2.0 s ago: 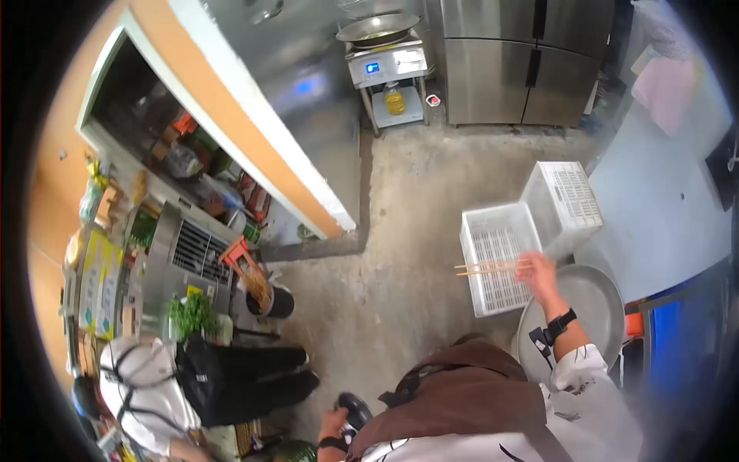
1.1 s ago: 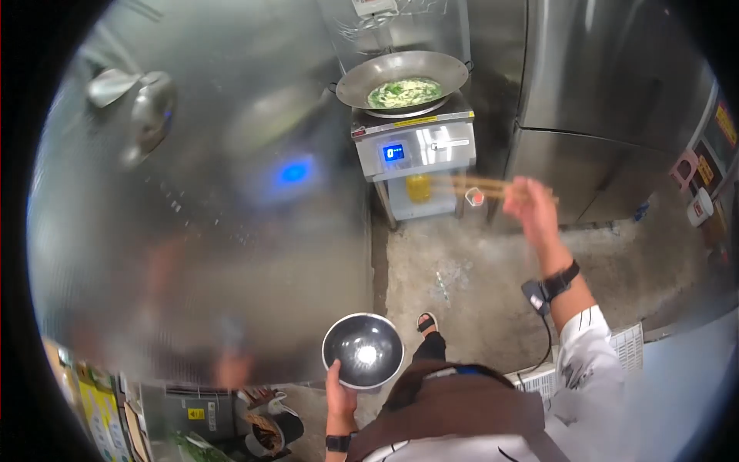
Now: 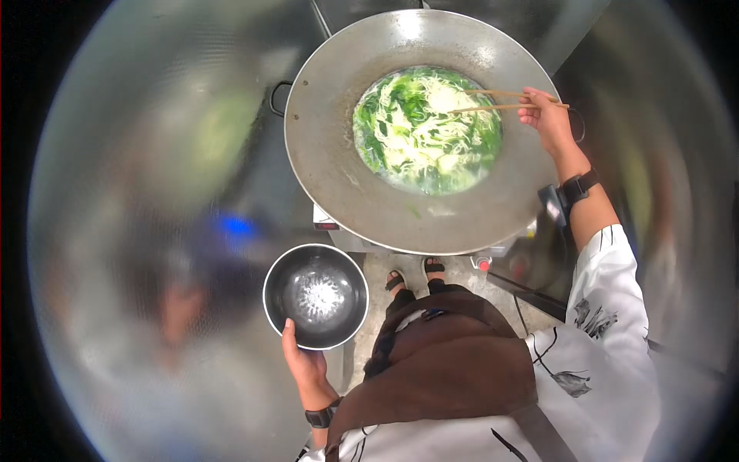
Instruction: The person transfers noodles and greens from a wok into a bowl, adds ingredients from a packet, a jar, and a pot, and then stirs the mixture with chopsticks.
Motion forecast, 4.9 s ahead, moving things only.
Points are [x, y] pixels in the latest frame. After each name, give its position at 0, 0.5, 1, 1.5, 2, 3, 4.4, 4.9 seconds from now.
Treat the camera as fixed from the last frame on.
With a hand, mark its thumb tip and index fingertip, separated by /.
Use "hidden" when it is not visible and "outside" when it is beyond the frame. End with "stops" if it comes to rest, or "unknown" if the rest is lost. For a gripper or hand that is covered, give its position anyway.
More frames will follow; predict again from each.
metal bowl: [315, 297] [304, 266] [317, 255] [312, 249] [305, 256] [313, 259] [321, 265] [310, 266]
pair of wooden chopsticks: [510, 100] [486, 90] [474, 107] [510, 92] [484, 89] [484, 75] [486, 87] [475, 103]
serving of noodles and greens: [427, 127] [429, 123] [427, 130] [443, 110] [431, 102] [429, 95] [432, 102] [408, 115]
left hand: [286, 324]/[293, 308] [277, 290]/[287, 278] [286, 280]/[297, 268] [278, 274]/[291, 262] [273, 285]/[283, 272] [281, 287]/[292, 273] [292, 291]/[304, 279] [281, 293]/[294, 281]
right hand: [531, 96]/[522, 91] [497, 78]/[490, 81] [484, 89]/[475, 101] [530, 76]/[520, 78] [519, 81]/[503, 87] [510, 61]/[499, 67] [492, 71]/[488, 80] [495, 88]/[484, 97]

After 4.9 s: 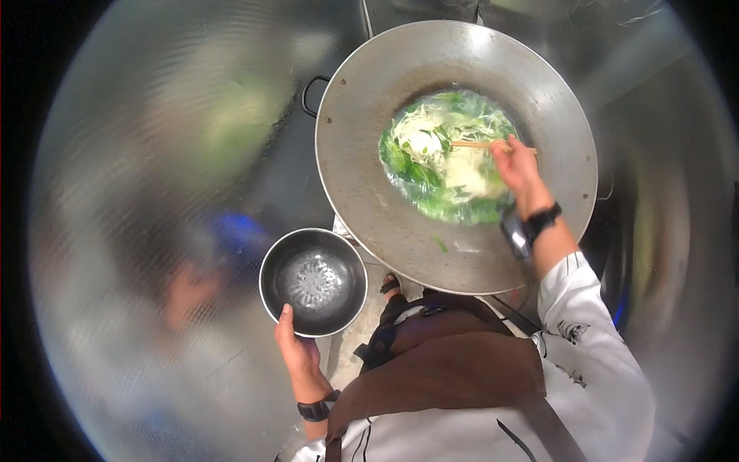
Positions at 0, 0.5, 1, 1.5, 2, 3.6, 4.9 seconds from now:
metal bowl: [313, 283] [322, 289] [324, 295] [323, 285] [320, 287] hidden [355, 237]
pair of wooden chopsticks: [490, 146] [507, 137] [570, 117] [664, 35] hidden hidden [518, 167]
serving of noodles and greens: [421, 141] [428, 128] [445, 115] [420, 60] outside hidden [364, 239]
left hand: [284, 308]/[294, 294] [290, 317]/[300, 299] [292, 316]/[306, 299] [282, 296]/[302, 279] [278, 293]/[304, 277] unknown
right hand: [512, 136]/[499, 142] [546, 133]/[524, 139] [626, 133]/[597, 131] unknown

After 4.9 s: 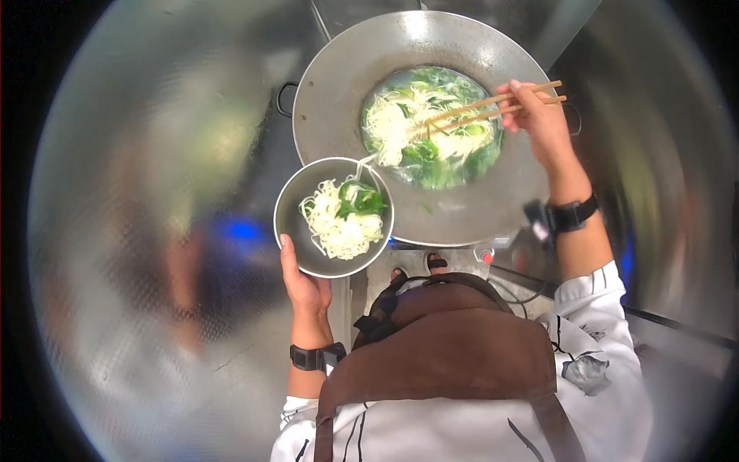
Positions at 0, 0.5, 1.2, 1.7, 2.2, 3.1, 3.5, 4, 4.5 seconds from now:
metal bowl: [334, 217] [334, 227] [327, 227] [318, 229] [310, 230] [297, 230] [297, 232] [293, 237] [292, 237]
pair of wooden chopsticks: [490, 109] [498, 142] [475, 119] [434, 120] [419, 122] [403, 117] [386, 119] [414, 67] outside
serving of noodles and greens: [343, 217] [344, 225] [335, 224] [326, 226] [317, 227] [305, 226] [305, 229] [301, 237] [300, 240]
left hand: [284, 238]/[306, 215] [286, 248]/[307, 227] [285, 254]/[300, 234] [276, 256]/[291, 237] [268, 258]/[283, 239] [254, 258]/[270, 239] [256, 262]/[271, 242] [252, 264]/[272, 241] [252, 260]/[278, 238]
right hand: [516, 89]/[500, 95] [508, 126]/[499, 135] [501, 108]/[485, 116] [444, 106]/[435, 112] [429, 102]/[423, 111] [428, 103]/[419, 109] [416, 104]/[405, 108] [461, 55]/[440, 60] outside

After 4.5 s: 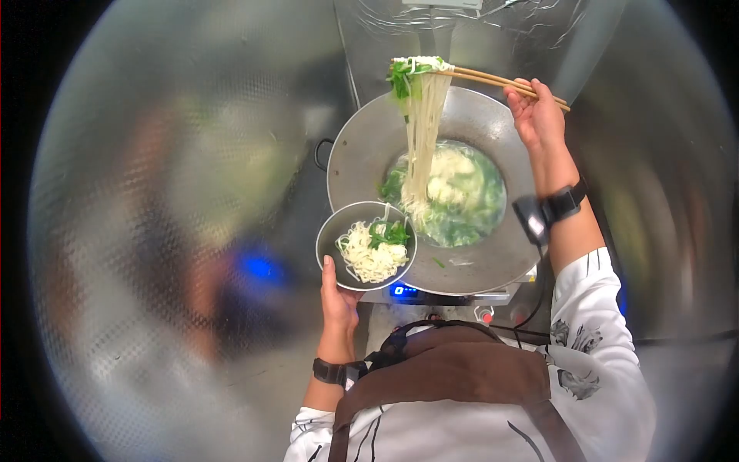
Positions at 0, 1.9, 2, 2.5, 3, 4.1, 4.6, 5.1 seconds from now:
metal bowl: [366, 246] [368, 246] [368, 249] [370, 253] [383, 271] [381, 262] stops
pair of wooden chopsticks: [499, 83] hidden hidden [475, 201] [419, 191] [468, 197] [466, 189] [502, 127]
serving of noodles and greens: [373, 249] [373, 253] [373, 253] [372, 255] [384, 273] [385, 262] stops
left hand: [326, 258]/[348, 248] [335, 255]/[359, 254] [337, 259]/[360, 255] [336, 269]/[358, 258] [341, 266]/[362, 262] [339, 272]/[353, 262] stops

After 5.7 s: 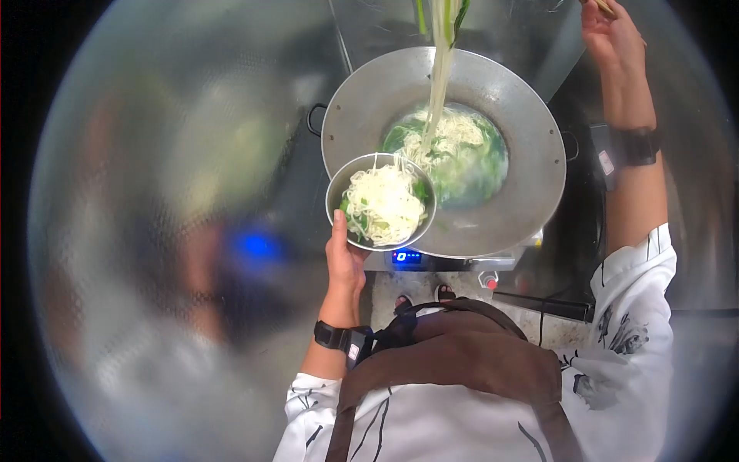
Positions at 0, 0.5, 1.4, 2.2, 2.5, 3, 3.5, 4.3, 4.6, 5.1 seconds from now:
metal bowl: [381, 202] [379, 203] hidden [377, 205] [380, 203] [387, 209] [381, 210] [374, 214] [374, 222] [349, 215]
pair of wooden chopsticks: [600, 5] outside hidden [494, 156] [494, 181] [440, 147] [416, 40] [486, 157] [451, 153] [372, 161]
serving of noodles and greens: [383, 204] [382, 205] hidden [379, 209] [382, 206] [390, 211] [371, 222] [378, 214] [374, 221] [347, 215]
right hand: outside [589, 2]/outside unknown

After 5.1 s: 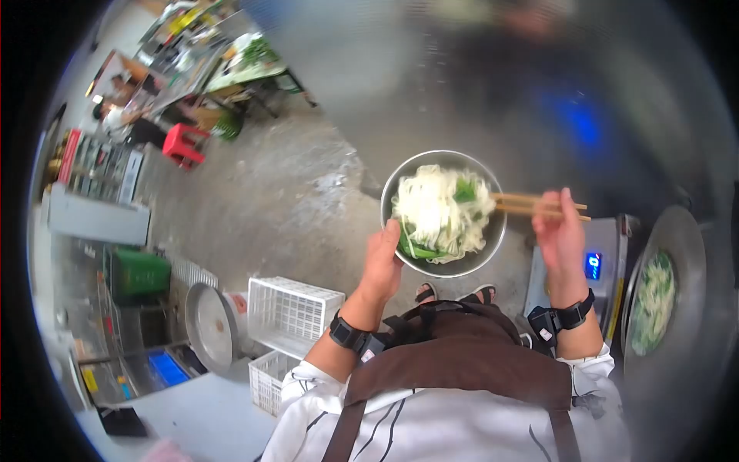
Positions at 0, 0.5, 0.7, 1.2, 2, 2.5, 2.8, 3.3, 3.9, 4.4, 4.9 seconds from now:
metal bowl: [443, 214] [359, 176] [339, 168] [241, 160] [189, 70] [181, 52] [184, 43] [174, 47] [178, 51] [209, 28] [221, 22]
pair of wooden chopsticks: [533, 206] [477, 106] [425, 111] [250, 92] [205, 31] [186, 18] [195, 21] [187, 30] [188, 39] [217, 17] hidden
serving of noodles and greens: [440, 213] [353, 178] [332, 168] [225, 156] [184, 65] [173, 45] [184, 44] [174, 46] [178, 51] [209, 28] [221, 22]
left hand: [391, 218]/[415, 212] [336, 219]/[346, 192] [326, 216]/[330, 192] [226, 194]/[241, 178] [170, 86]/[183, 82] [167, 63]/[177, 59] [171, 52]/[180, 51] [163, 55]/[171, 51] [170, 56]/[176, 53] [201, 33]/[207, 32] [212, 28]/[217, 30]
right hand: [570, 190]/[548, 195] [514, 61]/[491, 78] [438, 75]/[422, 94] [251, 69]/[252, 88] [206, 22]/[204, 31] [189, 9]/[189, 14] [198, 13]/[195, 19] [179, 33]/[183, 33] [189, 21]/[192, 22] [200, 7]/[202, 8] [207, 3]/[210, 4]

